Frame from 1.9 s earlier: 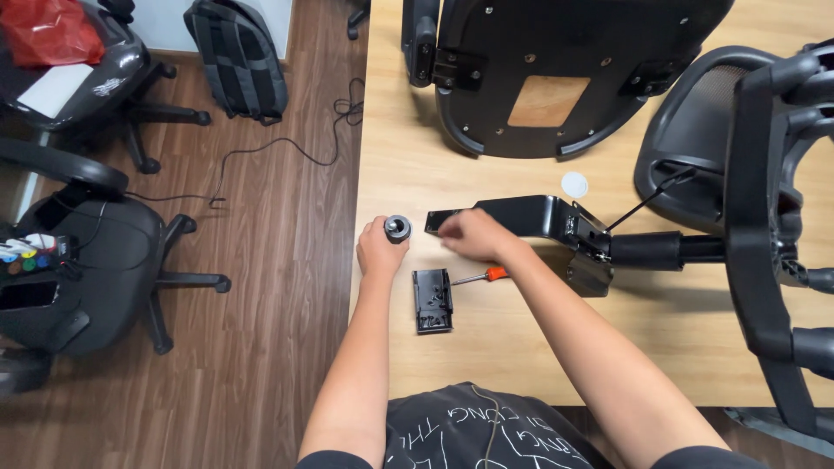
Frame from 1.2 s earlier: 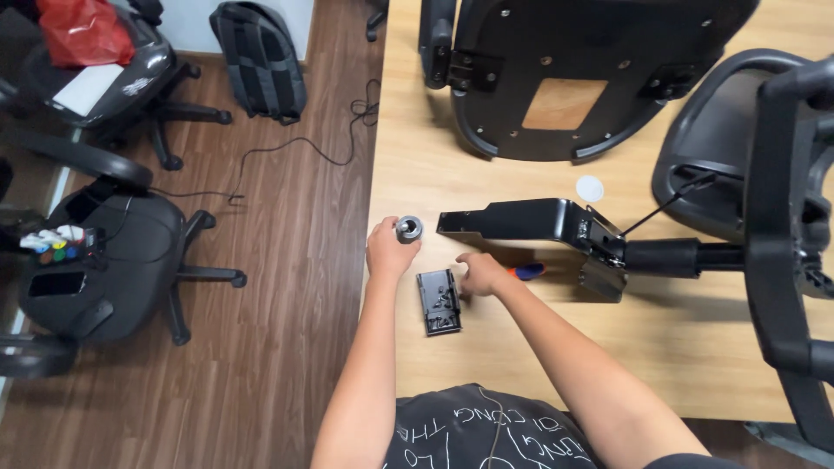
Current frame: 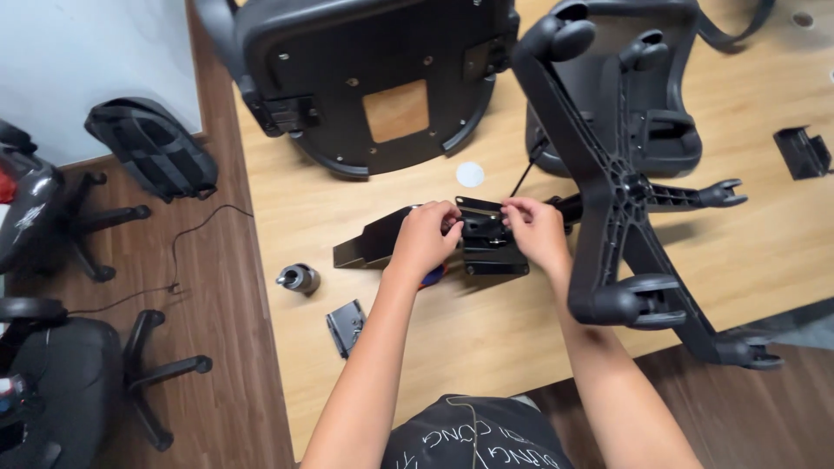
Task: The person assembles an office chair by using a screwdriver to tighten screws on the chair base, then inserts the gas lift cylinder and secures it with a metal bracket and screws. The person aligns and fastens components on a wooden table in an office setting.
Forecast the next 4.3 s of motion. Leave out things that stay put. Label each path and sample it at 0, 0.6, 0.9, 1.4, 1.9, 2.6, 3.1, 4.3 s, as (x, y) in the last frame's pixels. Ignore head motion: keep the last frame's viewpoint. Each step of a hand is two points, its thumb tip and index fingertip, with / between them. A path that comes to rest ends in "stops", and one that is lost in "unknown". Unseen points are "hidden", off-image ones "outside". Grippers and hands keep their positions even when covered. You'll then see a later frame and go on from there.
five-leg chair base with gas lift and seat plate: (593, 205) (590, 204) (593, 202) (588, 203) (585, 204) (583, 203) (582, 204) (550, 220)
left hand: (460, 227)/(457, 217) (471, 227)/(474, 212) (475, 244)/(485, 218) (479, 242)/(481, 220) (434, 250)/(443, 210) (435, 247)/(445, 211) (436, 248)/(443, 212) (355, 294)/(350, 294)
right hand: (508, 207)/(503, 202) (510, 241)/(515, 236) (508, 245)/(507, 244) (500, 247)/(496, 249) (493, 242)/(492, 248) (493, 240)/(490, 246) (484, 240)/(488, 246) (410, 261)/(398, 201)

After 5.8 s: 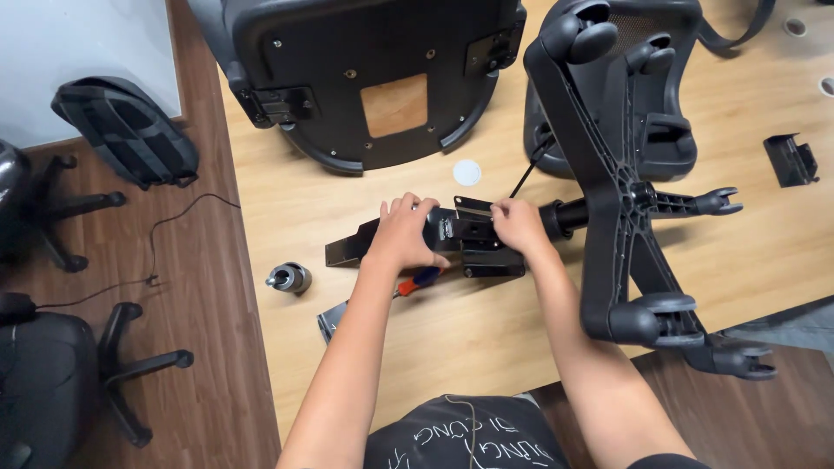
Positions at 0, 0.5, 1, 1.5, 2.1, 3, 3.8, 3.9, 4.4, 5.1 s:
black bent metal backrest bracket: (373, 237) (396, 236) (392, 233) (393, 228) (405, 224) (408, 223) stops
five-leg chair base with gas lift and seat plate: (593, 211) (593, 216) (597, 210) (598, 211) (609, 211) (616, 215) stops
left hand: (445, 263)/(436, 206) (451, 257)/(450, 221) (446, 247)/(448, 222) (449, 248)/(449, 230) (465, 247)/(467, 230) (474, 251)/(474, 227) (473, 240)/(475, 222) stops
right hand: (490, 207)/(493, 204) (487, 223)/(500, 227) (491, 219)/(498, 220) (495, 219)/(499, 217) (510, 215)/(509, 214) (508, 219)/(510, 217) (512, 246)/(504, 210) (515, 246)/(505, 209) (514, 244)/(503, 212) (497, 210)/(503, 220)

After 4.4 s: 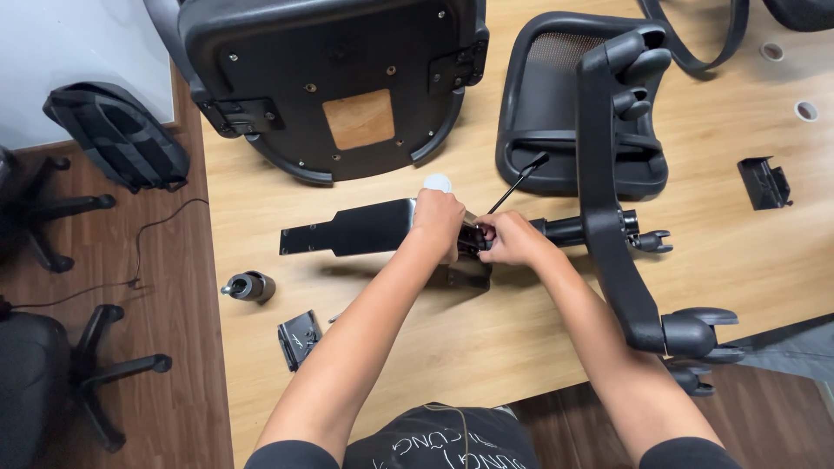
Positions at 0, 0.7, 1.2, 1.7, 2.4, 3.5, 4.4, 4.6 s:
left hand: (439, 250)/(441, 234) (440, 251)/(444, 232) (448, 253)/(449, 233) (448, 256)/(449, 232) (446, 257)/(452, 227) (434, 252)/(440, 223) (438, 253)/(443, 217) (417, 246)/(424, 214)
right hand: (484, 256)/(476, 223) (473, 221)/(480, 231) (472, 220)/(478, 224) (475, 212)/(480, 219) (469, 208)/(480, 216) (484, 170)/(478, 180) (483, 181)/(478, 188) (463, 177)/(459, 182)

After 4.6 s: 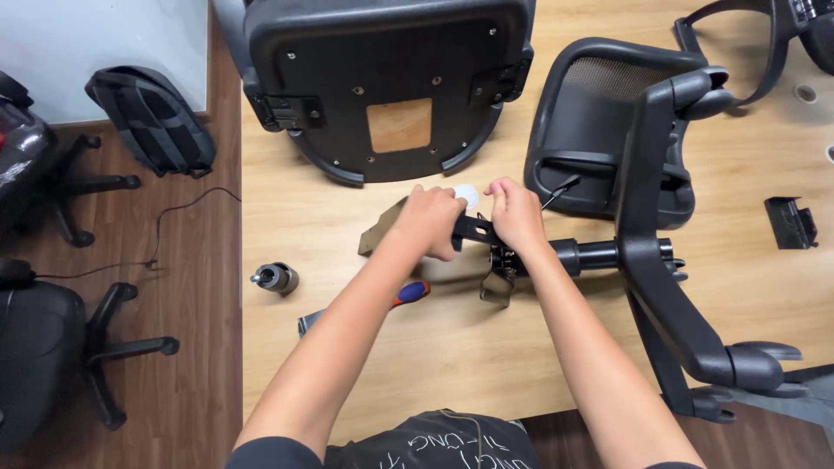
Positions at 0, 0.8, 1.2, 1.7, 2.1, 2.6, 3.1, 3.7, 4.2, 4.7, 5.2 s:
black bent metal backrest bracket: (394, 224) (372, 221) (366, 232) (338, 231) (349, 221) stops
five-leg chair base with gas lift and seat plate: (615, 254) (615, 254) (615, 254) (615, 254) (615, 254) (615, 254) (615, 254) (604, 239) (606, 247) (583, 248) (585, 247)
left hand: (444, 248)/(453, 217) (333, 240)/(339, 199) (346, 249)/(349, 217) (360, 244)/(362, 212) (340, 286)/(337, 268) (304, 332)/(301, 323) (329, 328)/(319, 318) (498, 278)/(484, 273) (477, 269)/(472, 267) (457, 266)/(449, 268) (453, 270)/(450, 269)
right hand: (496, 184)/(490, 188) (416, 187)/(412, 195) (415, 214)/(411, 220) (415, 222)/(407, 222) (352, 265)/(350, 269) (324, 309)/(323, 313) (367, 279)/(363, 279) (537, 226)/(532, 218) (544, 231)/(536, 209) (529, 265)/(522, 239) (544, 261)/(536, 238)

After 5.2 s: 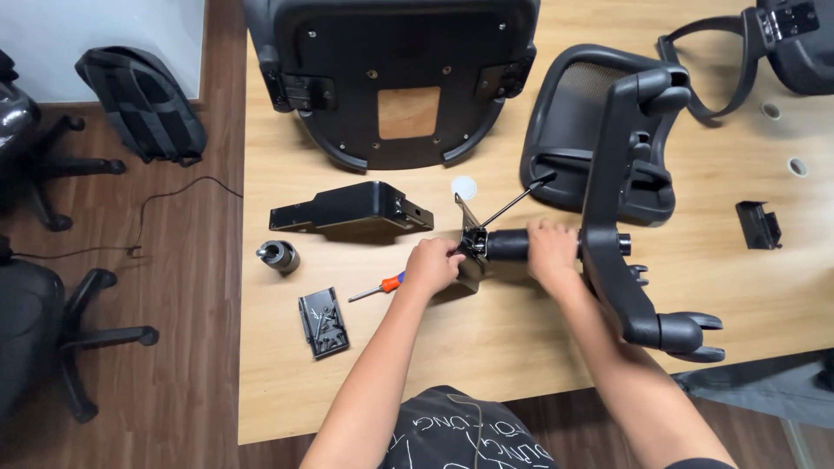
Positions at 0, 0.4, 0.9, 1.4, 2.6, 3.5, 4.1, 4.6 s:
five-leg chair base with gas lift and seat plate: (580, 244) (578, 248) (579, 248) (578, 248) (578, 249) (689, 218) (633, 271) (629, 301)
left hand: (461, 257)/(457, 256) (462, 260)/(456, 257) (462, 260)/(456, 256) (462, 261)/(455, 259) (466, 251)/(462, 251) (624, 147)/(607, 152) (619, 228)/(638, 202) (634, 255)/(640, 233)
right hand: (542, 255)/(535, 233) (537, 264)/(527, 233) (527, 258)/(514, 237) (524, 265)/(512, 234) (539, 242)/(542, 221) (609, 212)/(620, 187) (593, 238)/(633, 224) (593, 276)/(634, 271)

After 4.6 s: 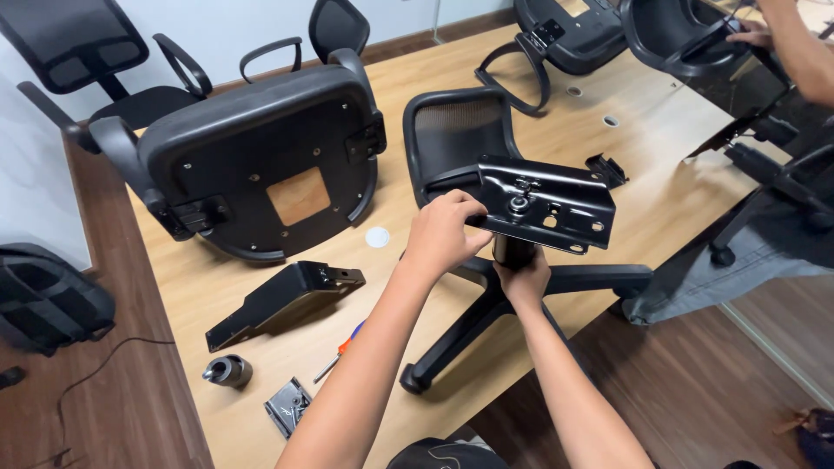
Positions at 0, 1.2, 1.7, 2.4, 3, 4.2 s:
five-leg chair base with gas lift and seat plate: (517, 267) (525, 245) (511, 211) (515, 184) (525, 144) (505, 128)
black mesh chair backrest: (459, 141) (459, 141) (459, 141) (459, 141) (474, 93) (449, 85)
left hand: (487, 232)/(483, 214) (515, 227)/(515, 207) (498, 184)/(493, 156) (529, 196)/(481, 129) (512, 183)/(478, 121) (497, 167)/(464, 113)
right hand: (493, 260)/(520, 241) (497, 243)/(512, 230) (473, 216)/(484, 200) (516, 162)/(510, 165) (499, 141)/(500, 132) (459, 146)/(447, 138)

